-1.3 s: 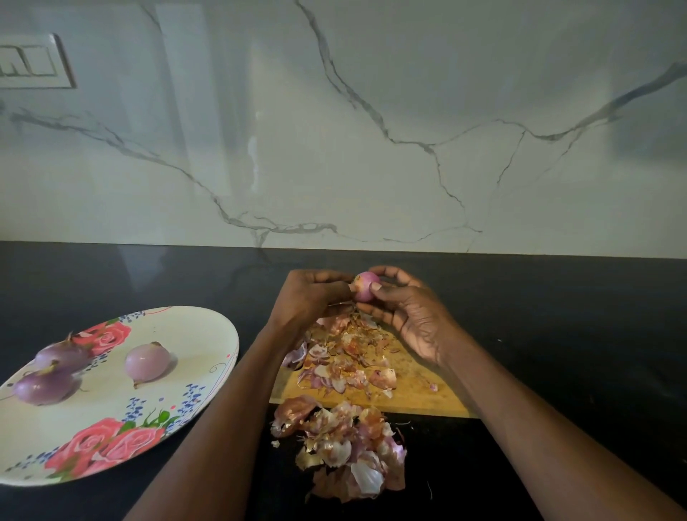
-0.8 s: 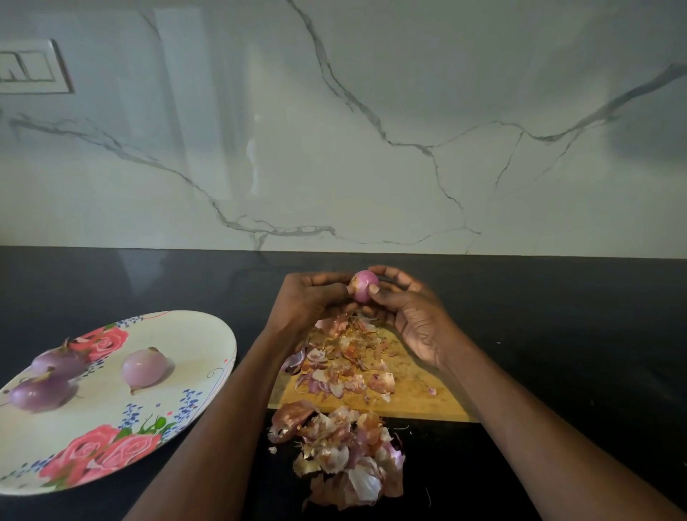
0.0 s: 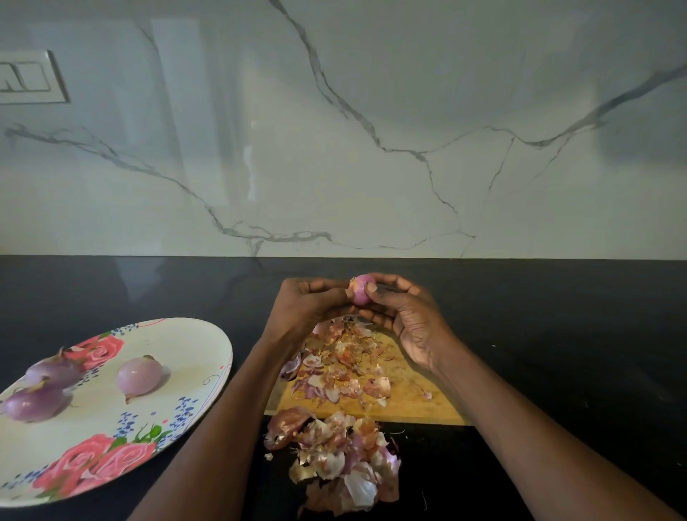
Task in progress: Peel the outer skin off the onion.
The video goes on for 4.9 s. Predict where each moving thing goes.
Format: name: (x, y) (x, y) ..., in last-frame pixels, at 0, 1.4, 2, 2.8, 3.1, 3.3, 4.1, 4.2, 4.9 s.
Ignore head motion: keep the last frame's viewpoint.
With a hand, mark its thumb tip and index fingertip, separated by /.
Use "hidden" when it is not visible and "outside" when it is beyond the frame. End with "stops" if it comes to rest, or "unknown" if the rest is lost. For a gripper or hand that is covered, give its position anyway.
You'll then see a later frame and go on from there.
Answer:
small red onion: (362, 289) (367, 293) (372, 293) (368, 302) (368, 303) (370, 300) (369, 307) (368, 307) (363, 305)
left hand: (348, 295)/(353, 290) (333, 290)/(340, 293) (352, 294)/(358, 284) (349, 296)/(352, 295) (339, 289)/(341, 296) (340, 291)/(348, 270) (352, 298)/(355, 305) (352, 299)/(353, 306) (342, 288)/(346, 273)
right hand: (365, 293)/(364, 282) (376, 284)/(367, 287) (380, 282)/(368, 290) (371, 287)/(365, 296) (374, 291)/(360, 296) (377, 288)/(368, 293) (366, 290)/(363, 302) (366, 291)/(363, 303) (362, 291)/(359, 298)

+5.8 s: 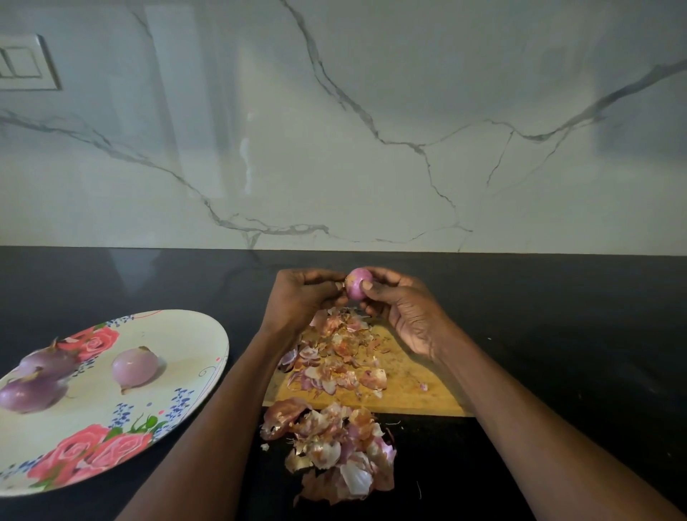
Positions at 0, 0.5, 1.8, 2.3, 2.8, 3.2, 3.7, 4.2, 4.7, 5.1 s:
left hand: (336, 288)/(343, 282) (331, 290)/(336, 294) (337, 291)/(343, 277) (346, 286)/(349, 277) (341, 278)/(345, 273) (339, 285)/(344, 274) (338, 287)/(346, 276) (334, 283)/(343, 275) (342, 286)/(350, 277) (354, 296)/(351, 277)
right hand: (361, 294)/(357, 276) (355, 301)/(351, 274) (357, 298)/(359, 265) (357, 303)/(359, 269) (358, 303)/(356, 267) (357, 289)/(362, 257) (355, 297)/(359, 267) (351, 302)/(354, 267) (351, 301)/(352, 270) (354, 301)/(352, 275)

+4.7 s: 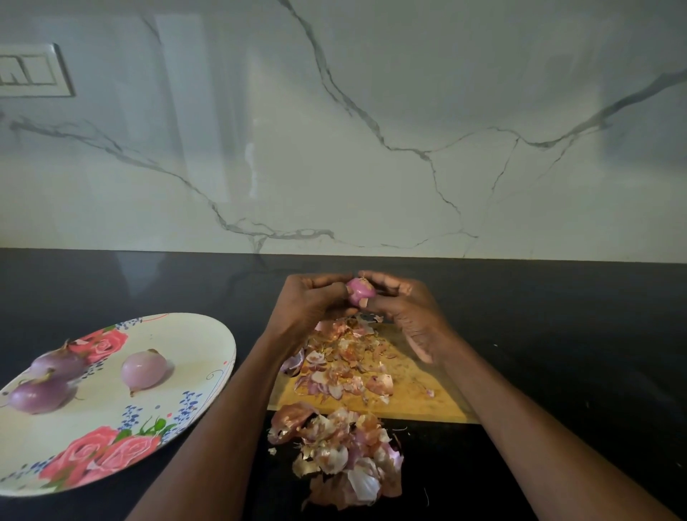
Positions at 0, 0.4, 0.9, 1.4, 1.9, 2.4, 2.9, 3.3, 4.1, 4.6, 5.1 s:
left hand: (348, 291)/(355, 282) (359, 301)/(357, 283) (352, 293)/(351, 278) (339, 285)/(346, 279) (354, 287)/(358, 282) (355, 290)/(363, 284) (363, 292)/(363, 279) (364, 290)/(368, 278) (347, 283)/(349, 275) (336, 290)/(343, 282) (361, 293)/(361, 279)
right hand: (357, 307)/(358, 276) (360, 306)/(358, 280) (358, 306)/(361, 278) (366, 303)/(372, 277) (361, 304)/(369, 274) (357, 311)/(362, 271) stops

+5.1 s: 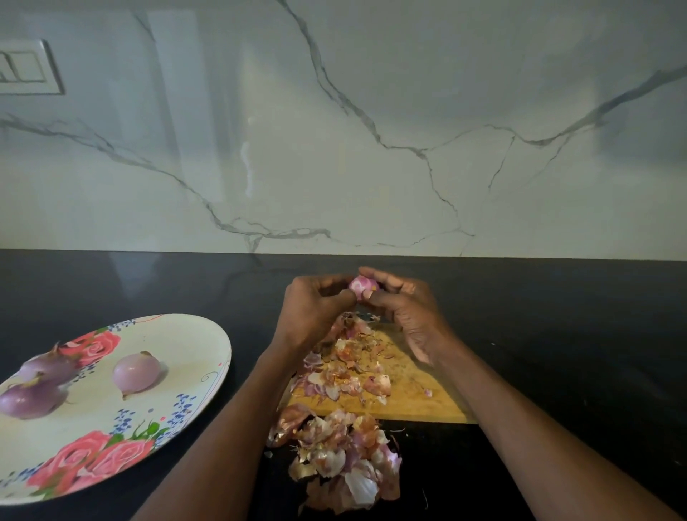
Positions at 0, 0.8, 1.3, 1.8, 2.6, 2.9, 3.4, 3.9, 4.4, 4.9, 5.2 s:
left hand: (357, 293)/(357, 278) (342, 284)/(345, 277) (348, 289)/(355, 280) (356, 296)/(353, 285) (353, 291)/(352, 280) (347, 286)/(346, 279) (321, 284)/(332, 287) (339, 283)/(339, 272) (358, 290)/(354, 273) (359, 288)/(350, 271) (354, 285)/(349, 275)

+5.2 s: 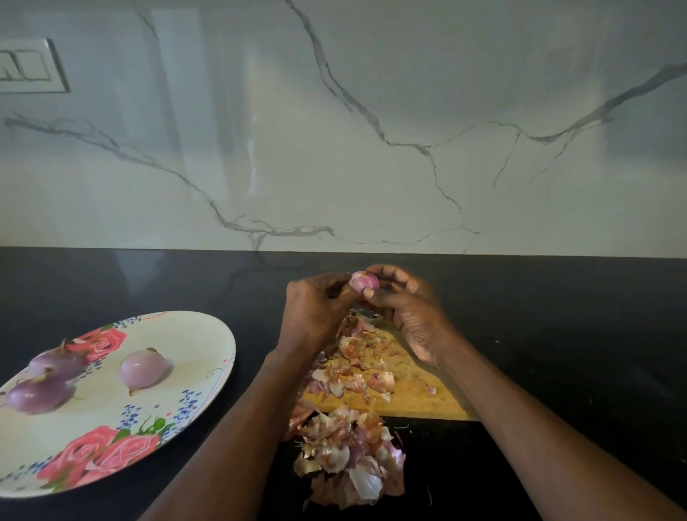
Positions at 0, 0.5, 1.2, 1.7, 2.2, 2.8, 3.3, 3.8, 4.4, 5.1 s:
left hand: (358, 283)/(353, 273) (330, 281)/(340, 291) (354, 291)/(358, 271) (361, 286)/(361, 267) (354, 282)/(353, 269) (350, 284)/(357, 273) (350, 286)/(356, 281) (371, 288)/(355, 271) (360, 289)/(357, 272) (363, 295)/(361, 282)
right hand: (360, 296)/(364, 273) (369, 292)/(364, 271) (367, 299)/(370, 274) (359, 293)/(362, 272) (360, 295)/(361, 273) (368, 288)/(369, 273) (371, 287)/(373, 270) (372, 291)/(372, 275) (364, 302)/(363, 271) (359, 312)/(360, 277)

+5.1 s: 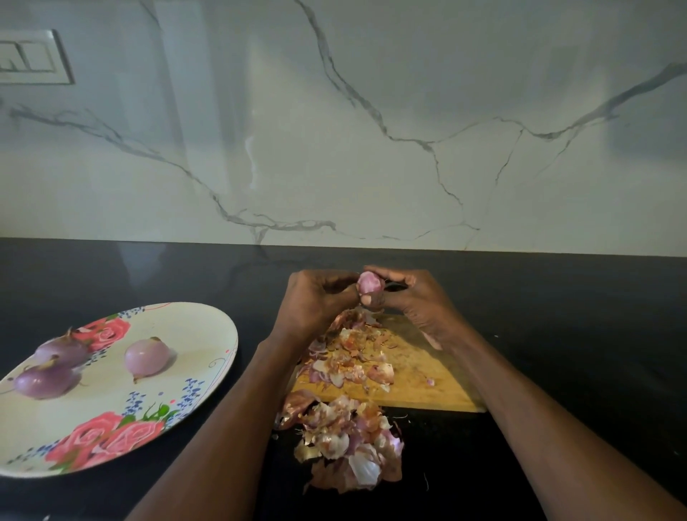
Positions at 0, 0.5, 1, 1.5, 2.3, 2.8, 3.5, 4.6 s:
left hand: (364, 288)/(362, 275) (337, 276)/(341, 268) (360, 278)/(363, 271) (357, 280)/(360, 274) (360, 286)/(360, 282) (360, 281)/(358, 280) (342, 269)/(347, 278) (363, 280)/(360, 273)
right hand: (360, 304)/(361, 270) (359, 306)/(357, 269) (366, 292)/(374, 266) (368, 291)/(370, 261) (360, 304)/(361, 268) (360, 298)/(361, 269) (369, 295)/(363, 265) (357, 291)/(362, 267)

